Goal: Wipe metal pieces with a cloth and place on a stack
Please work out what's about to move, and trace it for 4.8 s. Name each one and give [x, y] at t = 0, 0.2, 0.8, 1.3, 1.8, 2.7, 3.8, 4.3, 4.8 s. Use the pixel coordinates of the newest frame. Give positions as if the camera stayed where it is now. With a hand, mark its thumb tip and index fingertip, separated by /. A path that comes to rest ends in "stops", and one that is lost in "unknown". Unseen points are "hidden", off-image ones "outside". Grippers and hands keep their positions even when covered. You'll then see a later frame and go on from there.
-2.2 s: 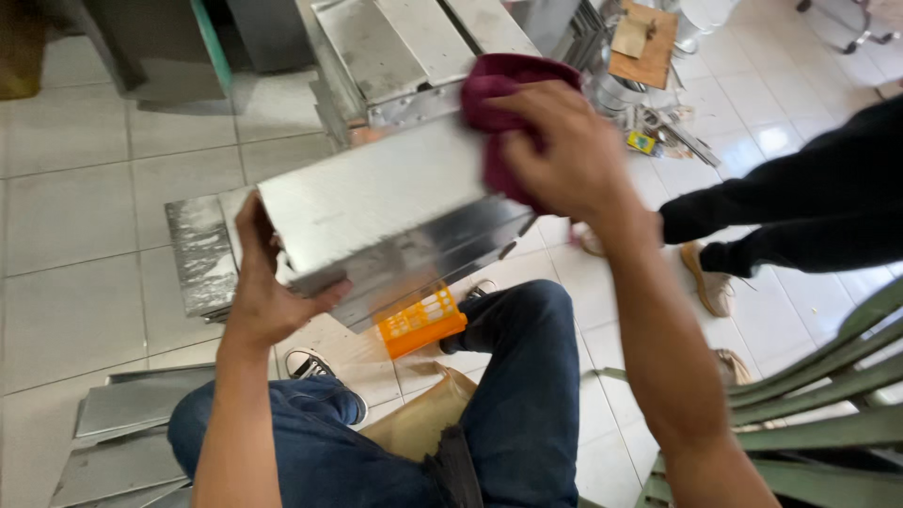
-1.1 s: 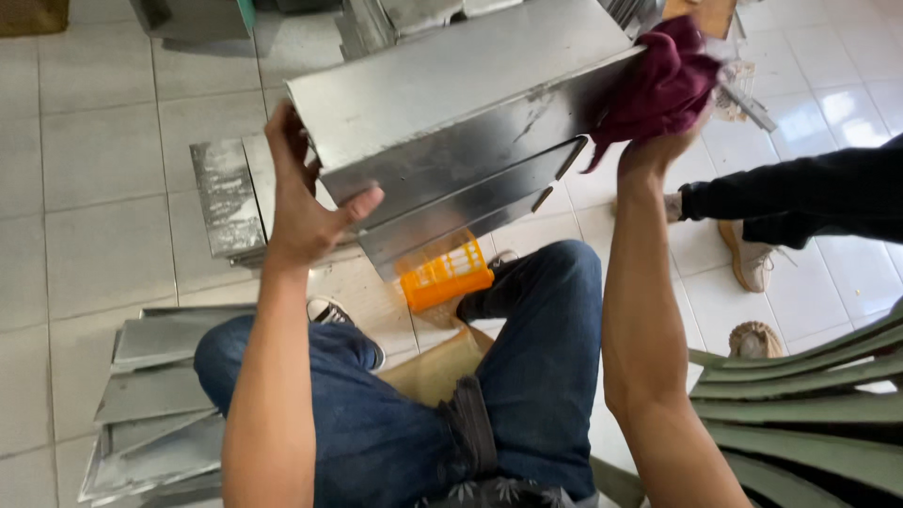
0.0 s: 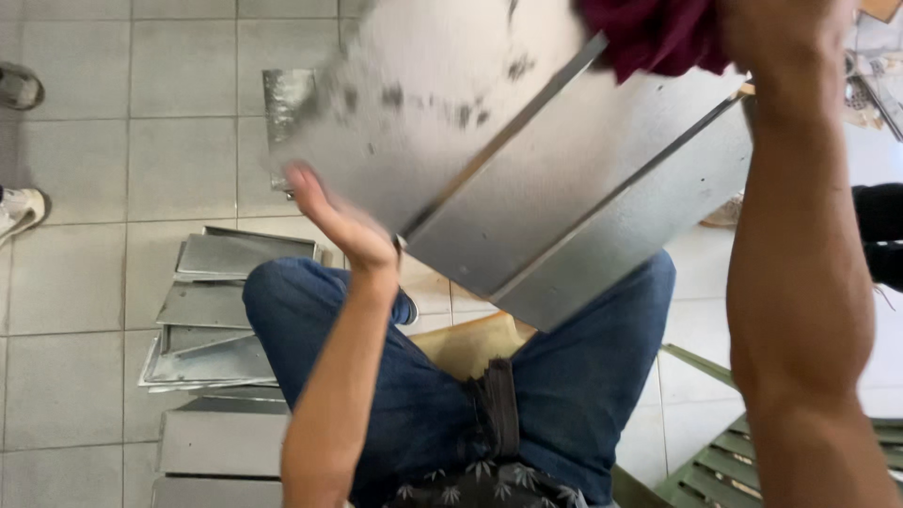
three-section metal loaf pan: [515, 148] [509, 172] [487, 189] [492, 199] [491, 184] [500, 179] [491, 185] [506, 151] [540, 138]
maroon cloth: [656, 35] [533, 51] [449, 89] [415, 86] [423, 127] [392, 173] [634, 191] [721, 169] hidden
left hand: [297, 194]/[301, 156] [329, 252]/[346, 213] [356, 247]/[354, 257] [359, 251]/[363, 256] [367, 242]/[371, 248] [377, 245]/[373, 245] [338, 180]/[349, 194] [371, 153]/[364, 127] [409, 248]/[375, 176]
right hand: [707, 17]/[715, 28] outside/[604, 22] [448, 83]/[452, 74] [389, 136]/[398, 101] [399, 178]/[409, 153] [387, 207]/[383, 168] [646, 169]/[623, 159] [747, 149]/[704, 119] [787, 77]/[753, 42]

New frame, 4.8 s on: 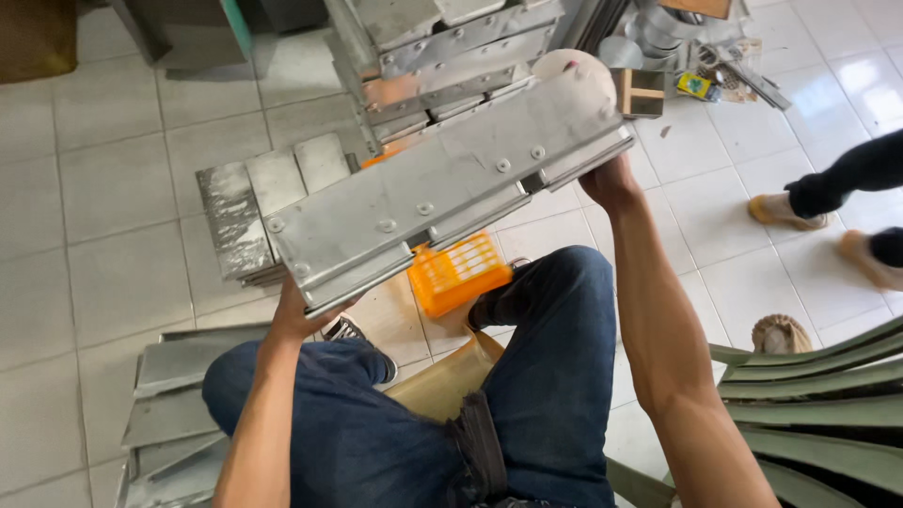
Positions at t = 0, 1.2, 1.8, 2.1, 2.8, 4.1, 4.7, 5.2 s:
three-section metal loaf pan: [449, 183] [426, 200] [431, 179] [428, 186] [438, 187] [425, 174] [443, 174] [431, 165]
maroon cloth: hidden [517, 88] [452, 118] [471, 101] [520, 80] [419, 116] [417, 137] [626, 71]
left hand: [359, 308]/[311, 251] [363, 309]/[331, 241] [371, 302]/[331, 247] [368, 309]/[345, 261] [372, 303]/[332, 245] [372, 307]/[320, 256] [382, 297]/[335, 243] [371, 299]/[318, 241]
right hand: [632, 90]/[598, 68] [509, 101]/[517, 70] [411, 174]/[413, 137] [446, 133]/[438, 90] [500, 95]/[507, 62] [386, 141]/[393, 112] [364, 186]/[367, 142] [663, 10]/[646, 8]

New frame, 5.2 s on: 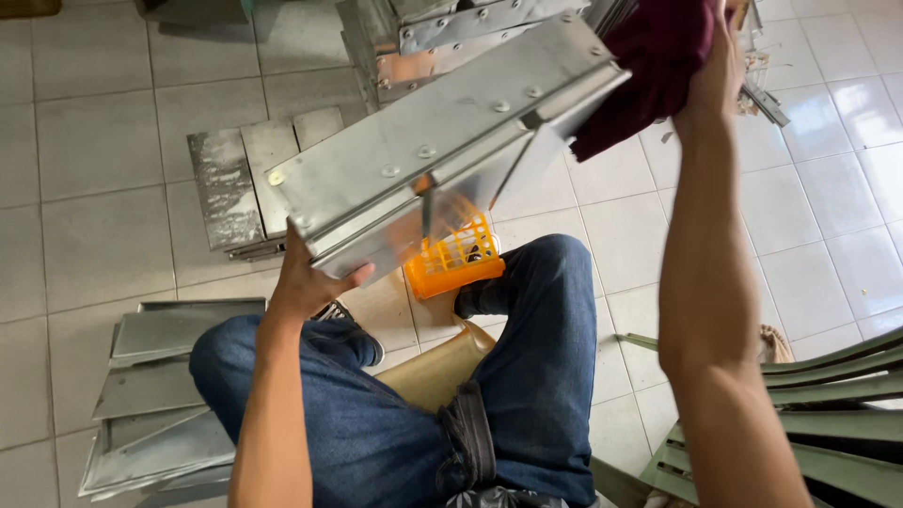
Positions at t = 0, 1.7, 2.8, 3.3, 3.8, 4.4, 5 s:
three-section metal loaf pan: [444, 148] [555, 86] [470, 124] [428, 123] [486, 104] [440, 121] [484, 102]
maroon cloth: [652, 71] hidden [562, 51] [547, 46] [440, 103] [569, 46] [444, 154]
left hand: [371, 280]/[321, 215] [367, 240]/[373, 200] [393, 214]/[335, 105] [358, 222]/[293, 133] [398, 223]/[363, 137] [380, 236]/[319, 130] [400, 245]/[340, 115]

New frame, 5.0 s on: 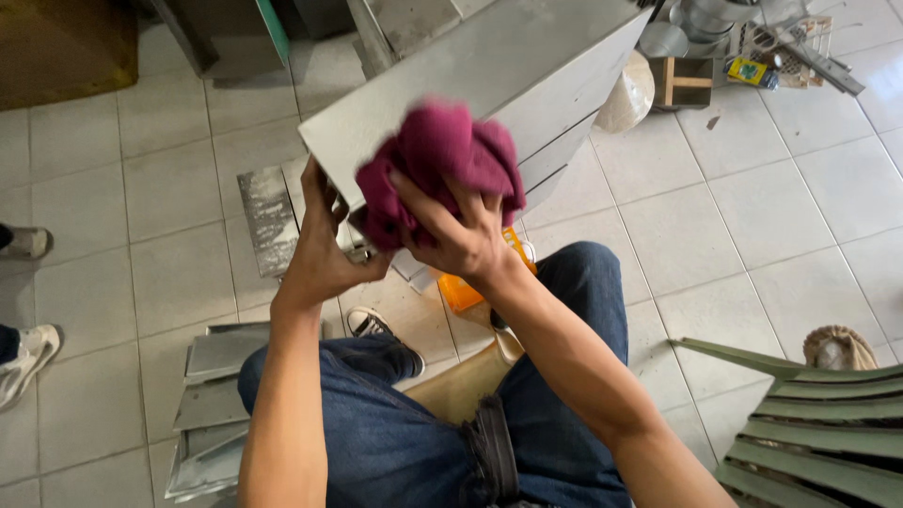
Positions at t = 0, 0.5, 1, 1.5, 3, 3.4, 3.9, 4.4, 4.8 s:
three-section metal loaf pan: [466, 120] [455, 144] [479, 213] [441, 229] [430, 214] [427, 220] stops
maroon cloth: [440, 172] [566, 197] [616, 235] hidden [583, 135] [417, 191] [413, 190] [403, 166] [419, 181]
left hand: [398, 266]/[329, 151] [387, 293]/[312, 186] [498, 368]/[420, 277] [535, 321]/[543, 296] [339, 303]/[345, 277] [347, 304]/[345, 279] [353, 303]/[345, 277] [344, 305]/[344, 278] [357, 307]/[348, 281]
right hand: [415, 238]/[400, 218] [582, 191]/[584, 179] [625, 145]/[608, 181] [561, 177]/[558, 194] [624, 103]/[599, 109] [387, 193]/[381, 172] [402, 260]/[380, 230] [379, 193]/[381, 170] [400, 259]/[429, 245]

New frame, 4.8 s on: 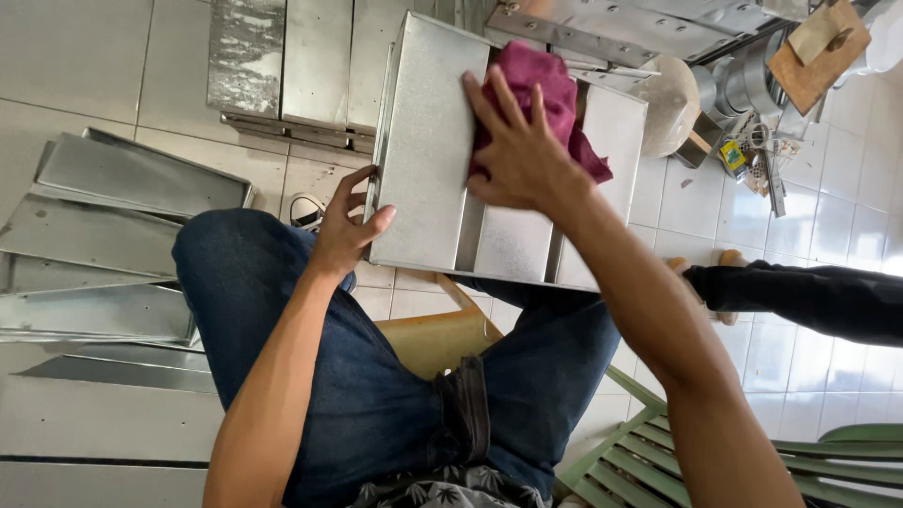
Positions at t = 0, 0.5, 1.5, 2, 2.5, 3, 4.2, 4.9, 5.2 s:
maroon cloth: [539, 113] [525, 137] [520, 160] [513, 150] [664, 142] [618, 122] [623, 113] [611, 192] [625, 106]
right hand: [468, 187]/[500, 187] [491, 216]/[474, 188] [485, 199]/[483, 167] [462, 169]/[482, 152] [687, 146]/[706, 123] [583, 169]/[572, 161] [605, 94]/[629, 79] [606, 211]/[616, 192] [635, 118]/[646, 102]

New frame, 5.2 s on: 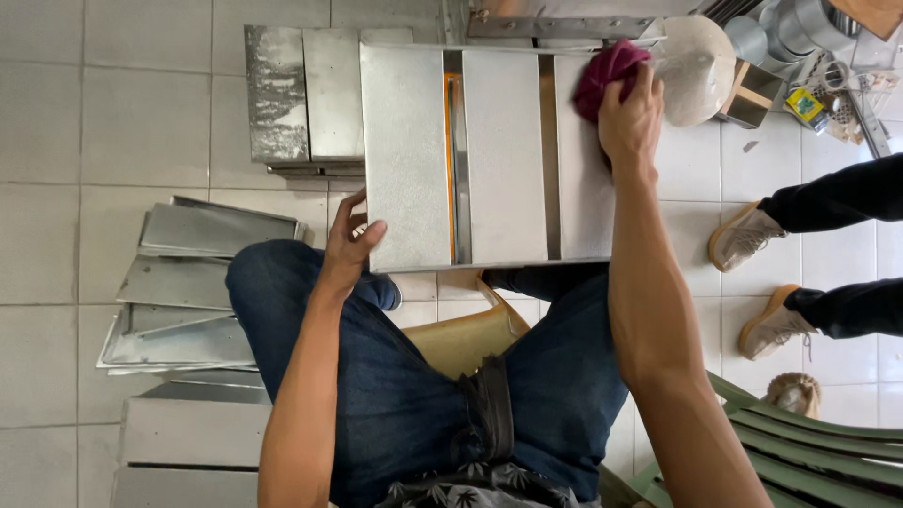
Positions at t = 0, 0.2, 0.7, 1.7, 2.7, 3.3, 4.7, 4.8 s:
maroon cloth: [610, 82] [607, 123] [499, 186] [408, 75] [431, 85] [441, 226] [398, 244] [394, 254]
left hand: [383, 230]/[374, 200] [385, 232]/[374, 203] [382, 234]/[367, 205] [380, 232]/[372, 198] [313, 217]/[372, 196] [314, 215]/[379, 194] [377, 213]/[376, 192] [373, 211]/[372, 192]
right hand: [622, 91]/[632, 72] [595, 158]/[595, 140] [449, 226]/[450, 184] [378, 99]/[367, 64] [389, 101]/[385, 64] [426, 260]/[404, 235] [382, 309]/[371, 290] [408, 310]/[385, 300]

